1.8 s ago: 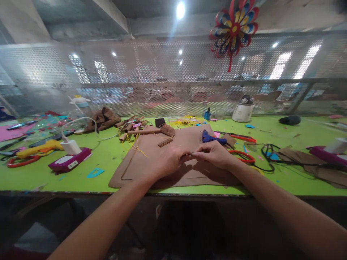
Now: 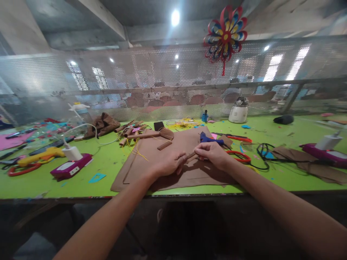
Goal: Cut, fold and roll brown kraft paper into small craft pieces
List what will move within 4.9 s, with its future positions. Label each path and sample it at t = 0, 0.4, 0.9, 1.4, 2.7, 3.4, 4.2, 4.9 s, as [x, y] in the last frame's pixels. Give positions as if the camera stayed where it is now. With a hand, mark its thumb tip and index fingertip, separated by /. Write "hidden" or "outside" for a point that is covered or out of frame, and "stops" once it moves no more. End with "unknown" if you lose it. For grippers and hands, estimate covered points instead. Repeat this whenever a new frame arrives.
pleated brown kraft paper strip: [188, 157] [194, 155] [195, 160] [188, 166] [190, 164] [191, 171] [195, 164] [190, 155]
left hand: [190, 156]/[183, 168] [189, 158]/[191, 164] [190, 156]/[191, 160] [186, 167]/[188, 170] [189, 167]/[193, 169] [184, 171]/[181, 174] [199, 162]/[193, 170] [194, 157]/[195, 161]
right hand: [195, 151]/[196, 155] [199, 156]/[190, 148] [195, 157]/[192, 159] [191, 168]/[190, 171] unknown

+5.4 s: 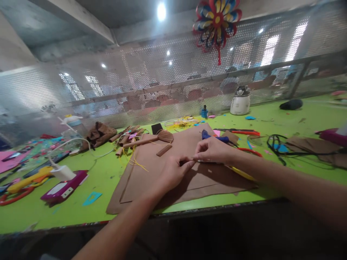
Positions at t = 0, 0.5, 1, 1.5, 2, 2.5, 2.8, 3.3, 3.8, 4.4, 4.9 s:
pleated brown kraft paper strip: [191, 160] [193, 156] [194, 158] [194, 152] [194, 148] [192, 150] stops
left hand: [195, 162]/[195, 166] [194, 160]/[189, 166] [195, 159]/[191, 166] [193, 159]/[190, 164] [188, 158]/[188, 160] [187, 158]/[187, 161] [184, 159]/[187, 161] [190, 156]/[193, 157] [191, 155]/[194, 160] [188, 158]/[187, 158] [188, 156]/[188, 158]
right hand: [193, 158]/[198, 159] [192, 149]/[197, 153] [192, 151]/[197, 156] [196, 141]/[197, 152] [205, 132]/[200, 139] [196, 142]/[200, 151] [195, 143]/[199, 152] [197, 140]/[199, 151] [197, 147]/[194, 142] [197, 147]/[193, 144] [196, 150]/[193, 144]

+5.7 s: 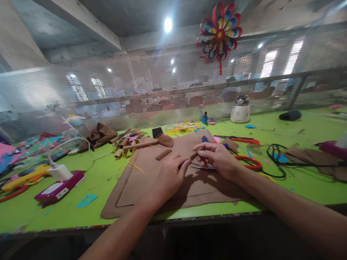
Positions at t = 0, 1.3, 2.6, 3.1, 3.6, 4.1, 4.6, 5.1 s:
pleated brown kraft paper strip: [192, 157] [192, 153] [194, 164] [187, 155] [188, 154] [179, 150] [167, 144] [152, 139]
scissors with red and yellow handles: [237, 163] [237, 163] [237, 163] [237, 163] [237, 163] [237, 163] [226, 174] [199, 172]
left hand: [190, 161]/[192, 164] [185, 162]/[185, 159] [196, 166]/[195, 168] [191, 155]/[187, 156] [190, 157]/[187, 155] [179, 151]/[176, 151] [167, 145]/[165, 145] [152, 140]/[149, 139]
right hand: [198, 154]/[195, 152] [199, 158]/[192, 145] [194, 154]/[197, 159] [188, 167]/[193, 175] [189, 166]/[196, 175] [218, 159]/[218, 161] [240, 175]/[231, 169] [207, 180]/[199, 162]

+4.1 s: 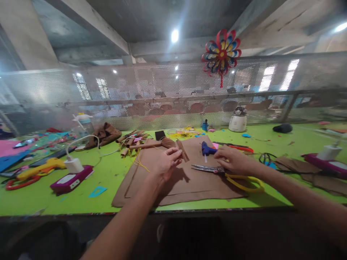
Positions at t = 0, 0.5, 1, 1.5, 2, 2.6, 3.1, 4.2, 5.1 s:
pleated brown kraft paper strip: [182, 151] [173, 145] [161, 140] [164, 140] [164, 140] [164, 141] [167, 142] [170, 144] [174, 146]
scissors with red and yellow handles: [223, 171] [222, 174] [198, 167] [195, 169] [194, 168] [194, 169] [190, 169] [189, 171] [190, 171]
left hand: [183, 152]/[180, 152] [173, 146]/[171, 146] [162, 141]/[159, 140] [164, 142]/[163, 140] [165, 142]/[163, 140] [165, 143]/[163, 141] [167, 144]/[166, 141] [170, 145]/[168, 142] [174, 148]/[171, 144]
right hand: [216, 162]/[216, 163] [234, 177]/[227, 172] [206, 178]/[200, 162] [202, 182]/[200, 169] [200, 183]/[200, 171] [200, 182]/[200, 173] [195, 181]/[196, 171] [193, 183]/[195, 172] [193, 184]/[195, 171]

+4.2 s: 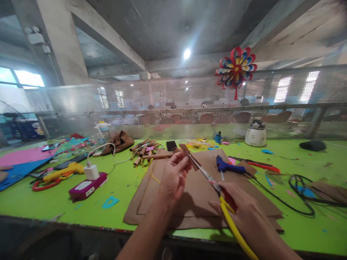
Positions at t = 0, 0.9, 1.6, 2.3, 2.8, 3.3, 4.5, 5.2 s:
pleated brown kraft paper strip: [189, 157] [194, 159] [197, 162] [198, 163] [200, 165] [201, 165] [205, 169] [207, 166]
scissors with red and yellow handles: [220, 192] [220, 192] [219, 191] [219, 191] [219, 191] [219, 189] [241, 190] [202, 190]
left hand: [189, 158]/[186, 154] [193, 161]/[190, 157] [198, 164]/[194, 158] [198, 165]/[195, 159] [201, 167]/[198, 161] [201, 167]/[197, 161] [208, 171]/[204, 166] [209, 171]/[207, 170]
right hand: [214, 203]/[216, 190] [214, 204]/[215, 189] [212, 199]/[213, 184] [212, 199]/[213, 182] [213, 199]/[214, 184] [211, 197]/[214, 182] [248, 195]/[238, 184] [213, 161]/[211, 168]

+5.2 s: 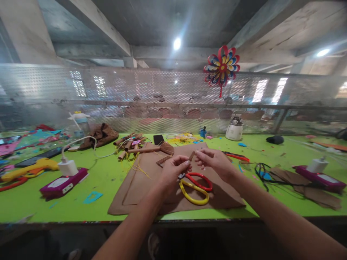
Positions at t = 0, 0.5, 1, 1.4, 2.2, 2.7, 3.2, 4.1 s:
pleated brown kraft paper strip: [190, 159] [191, 160] [194, 156] [195, 154] [193, 158] [192, 158] [192, 158] [192, 161]
left hand: [192, 163]/[191, 163] [192, 163]/[188, 168] [191, 158]/[188, 163] [197, 153]/[197, 157] [195, 157]/[194, 160] [195, 159]/[194, 161] [190, 157]/[189, 160] [188, 155]/[187, 158]
right hand: [196, 154]/[194, 160] [196, 152]/[197, 158] [202, 150]/[199, 154] [203, 149]/[199, 150] [198, 157]/[199, 160] [197, 158]/[197, 161] [195, 164]/[194, 163] [194, 167]/[197, 169]

